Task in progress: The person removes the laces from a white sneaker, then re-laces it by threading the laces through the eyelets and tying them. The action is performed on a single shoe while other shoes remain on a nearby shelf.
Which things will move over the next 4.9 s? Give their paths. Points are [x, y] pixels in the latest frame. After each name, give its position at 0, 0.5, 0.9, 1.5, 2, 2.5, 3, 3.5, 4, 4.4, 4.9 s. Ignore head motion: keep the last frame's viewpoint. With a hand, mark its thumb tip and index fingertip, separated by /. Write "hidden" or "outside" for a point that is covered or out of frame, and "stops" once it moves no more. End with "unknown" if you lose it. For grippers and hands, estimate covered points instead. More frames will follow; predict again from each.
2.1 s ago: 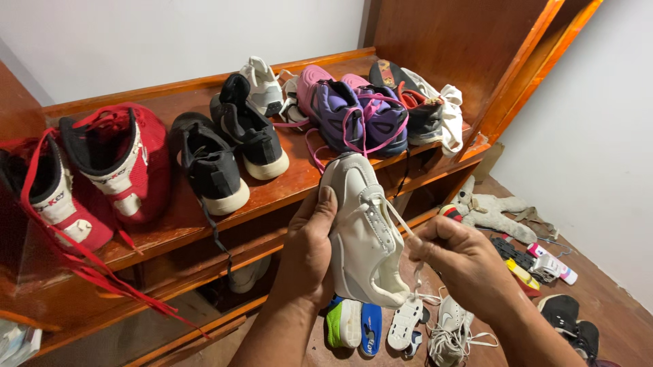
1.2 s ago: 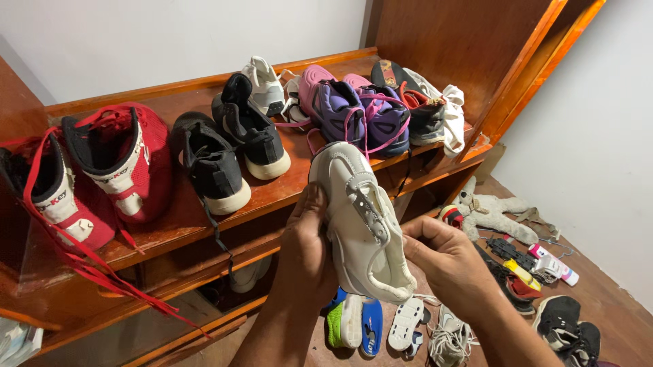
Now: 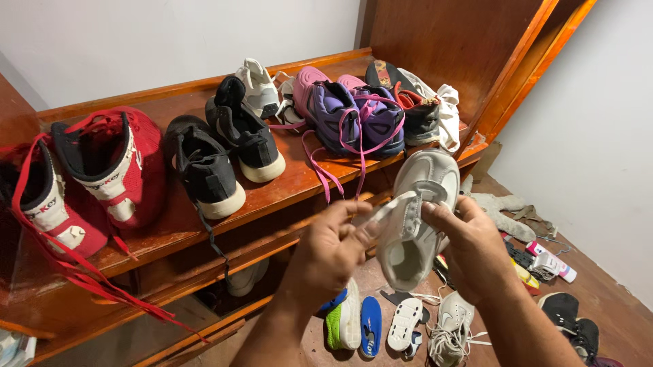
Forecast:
white sneaker: [416, 219] [395, 255] [391, 261] [406, 282] [409, 270] [411, 263] [412, 266] [415, 274] stops
white shoelace: [388, 209] [368, 221] [395, 225] [396, 226] [406, 246] [378, 231] [405, 242] [409, 249] [401, 249] [379, 237] [390, 247]
left hand: [372, 224]/[371, 219] [359, 223]/[367, 178] [380, 240]/[387, 188] [360, 234]/[386, 188] [396, 249]/[392, 230] [347, 210]/[341, 216] [392, 248]/[387, 240] [389, 254]/[396, 230] [387, 245]/[379, 235] [369, 234]/[360, 219] [371, 244]/[371, 241]
right hand: [431, 207]/[427, 201] [393, 242]/[423, 197] [389, 260]/[402, 200] [392, 261]/[395, 209] [391, 256]/[398, 206] [398, 253]/[413, 199] [396, 253]/[407, 198] [396, 259]/[403, 208] [400, 259]/[405, 211] [406, 255]/[411, 212] [404, 250]/[409, 212]

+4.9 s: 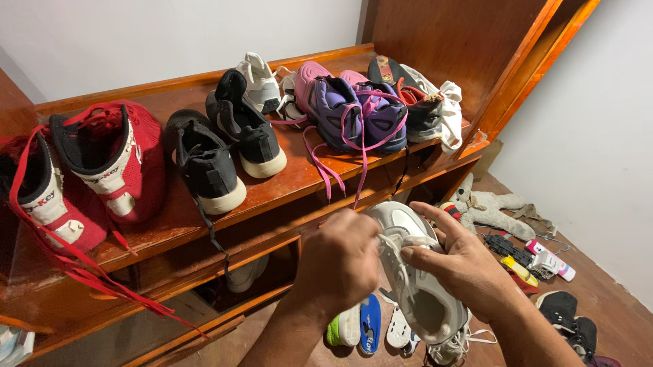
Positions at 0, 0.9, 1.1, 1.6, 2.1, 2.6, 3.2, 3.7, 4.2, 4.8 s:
white sneaker: [412, 271] [408, 267] [406, 255] [407, 243] [403, 243] [401, 246] [401, 246] [405, 243] [405, 247] [403, 253]
white shoelace: [392, 245] [396, 239] [388, 228] [390, 226] [392, 224] [387, 223] [390, 216] [395, 217] [392, 217] [398, 217]
left hand: [372, 242]/[372, 238] [389, 251]/[383, 239] [376, 232]/[369, 238] [378, 231]/[381, 240] [382, 232]/[387, 220] [380, 230]/[377, 229] [381, 229]/[384, 225] [385, 230]/[388, 225] [382, 228]/[384, 225] [392, 234]/[399, 222]
right hand: [405, 247]/[410, 210] [403, 242]/[406, 208] [413, 235]/[419, 215] [404, 267]/[417, 211] [413, 249]/[416, 218] [407, 258]/[408, 226] [408, 266]/[404, 221] [408, 269]/[405, 220] [413, 271]/[405, 225] [411, 220]/[403, 216]

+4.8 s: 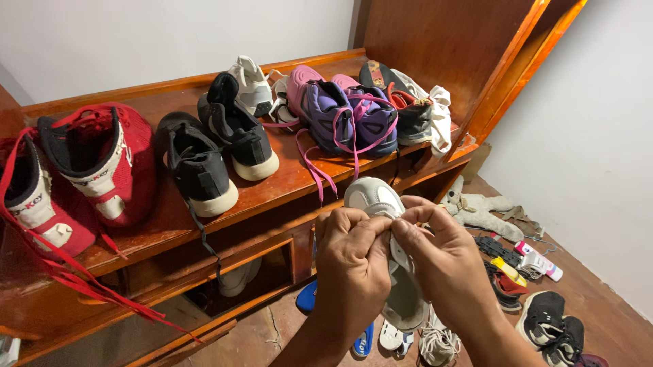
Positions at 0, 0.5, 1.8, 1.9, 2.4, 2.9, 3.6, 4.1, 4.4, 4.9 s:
white sneaker: [396, 253] [398, 248] [375, 217] [379, 220] [375, 220] [353, 209] [360, 208] [368, 213] [365, 215] [350, 212]
white shoelace: [391, 217] [391, 213] [426, 208] [424, 214] [395, 207] [420, 207] [379, 195] [395, 203] [423, 202] [430, 199]
left hand: [385, 234]/[392, 222] [389, 239]/[394, 220] [344, 235]/[302, 188] [345, 240]/[312, 193] [355, 238]/[335, 191] [328, 223]/[283, 192] [345, 229]/[337, 201] [349, 232]/[339, 201] [350, 232]/[339, 200] [337, 231]/[325, 199]
right hand: [404, 220]/[396, 216] [406, 212]/[397, 210] [512, 215]/[502, 210] [501, 222]/[494, 219] [407, 219]/[407, 214] [509, 231]/[497, 238] [430, 247]/[427, 239] [408, 224]/[398, 222] [490, 215]/[477, 212] [519, 207]/[494, 212]

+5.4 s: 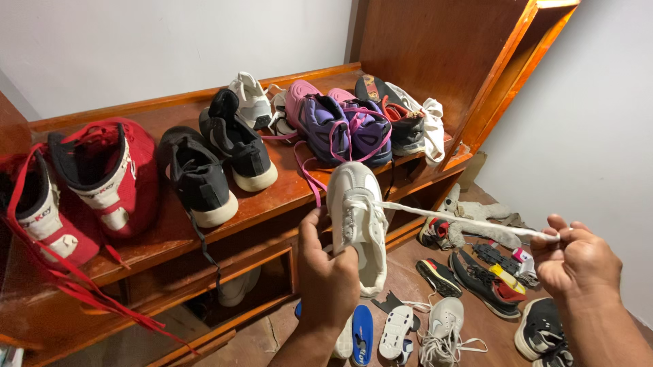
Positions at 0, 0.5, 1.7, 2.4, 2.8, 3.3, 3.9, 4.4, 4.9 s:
white sneaker: [358, 226] [356, 235] [380, 241] [379, 240] [386, 242] [392, 248] [390, 246] [383, 237] [376, 232]
white shoelace: [444, 216] [413, 252] [399, 222] [393, 222] [396, 223] [390, 230] [384, 233] [386, 225] [390, 214]
left hand: [347, 248]/[330, 209] [347, 255]/[334, 224] [371, 262]/[352, 227] [380, 267]/[362, 219] [393, 257]/[374, 225] [379, 251]/[379, 233] [380, 253]/[378, 232] [380, 253]/[377, 230] [375, 268]/[368, 231]
right hand: [560, 235]/[575, 223] [505, 219]/[492, 210] [419, 222]/[409, 220] [406, 230]/[406, 229] [410, 236]/[404, 229] [402, 244]/[399, 236] [397, 240]/[394, 230] [395, 236]/[400, 214] [390, 231]/[394, 218]

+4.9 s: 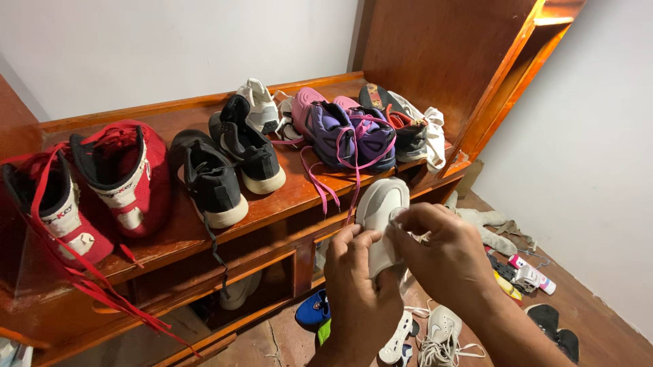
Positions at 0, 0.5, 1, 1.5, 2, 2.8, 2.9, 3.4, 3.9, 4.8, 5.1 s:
white sneaker: [384, 234] [382, 243] [419, 248] [419, 256] [420, 263] [422, 265] [427, 262] [419, 262] [422, 262] [419, 254] [408, 244]
white shoelace: [397, 217] [380, 240] [409, 240] [408, 255] [390, 241] [396, 256] [374, 242] [409, 259] [412, 251] [416, 242] [409, 229]
left hand: [382, 270]/[376, 233] [388, 261]/[368, 233] [408, 265]/[398, 238] [390, 241]/[389, 262] [367, 228]/[370, 245] [372, 241]/[372, 240] [351, 229]/[352, 228] [392, 255]/[389, 252] [400, 250]/[386, 238] [436, 286]/[388, 216] [421, 266]/[377, 217]
right hand: [397, 234]/[400, 221] [359, 251]/[360, 216] [452, 213]/[422, 217] [436, 220]/[421, 225] [439, 216]/[418, 216] [427, 223]/[416, 218] [435, 218]/[424, 213] [423, 218]/[413, 212] [423, 220]/[413, 216] [431, 210]/[415, 205] [437, 207]/[409, 203]

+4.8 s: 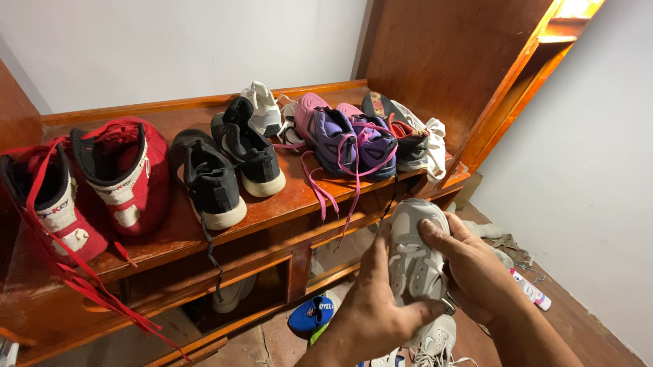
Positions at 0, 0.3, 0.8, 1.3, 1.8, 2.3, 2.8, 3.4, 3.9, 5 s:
white sneaker: [416, 265] [405, 254] [386, 238] [385, 237] [365, 229] [355, 230] [359, 228] [363, 234] [358, 244] [369, 260]
white shoelace: [413, 253] [406, 239] [406, 239] [405, 238] [418, 241] [409, 254] [420, 230] [431, 236] [409, 244] [445, 220]
left hand: [432, 297]/[386, 226] [418, 277]/[375, 225] [399, 253]/[362, 208] [396, 253]/[364, 207] [378, 240]/[348, 207] [369, 233]/[334, 204] [373, 239]/[336, 209] [380, 243]/[345, 216] [373, 254]/[336, 222] [376, 266]/[350, 239]
right hand: [429, 221]/[413, 215] [435, 218]/[407, 213] [422, 254]/[407, 247] [406, 275]/[400, 276] [454, 253]/[442, 243] [437, 298]/[425, 294] [471, 250]/[458, 251] [497, 246]/[475, 253] [468, 238]/[448, 234] [437, 268]/[433, 223]

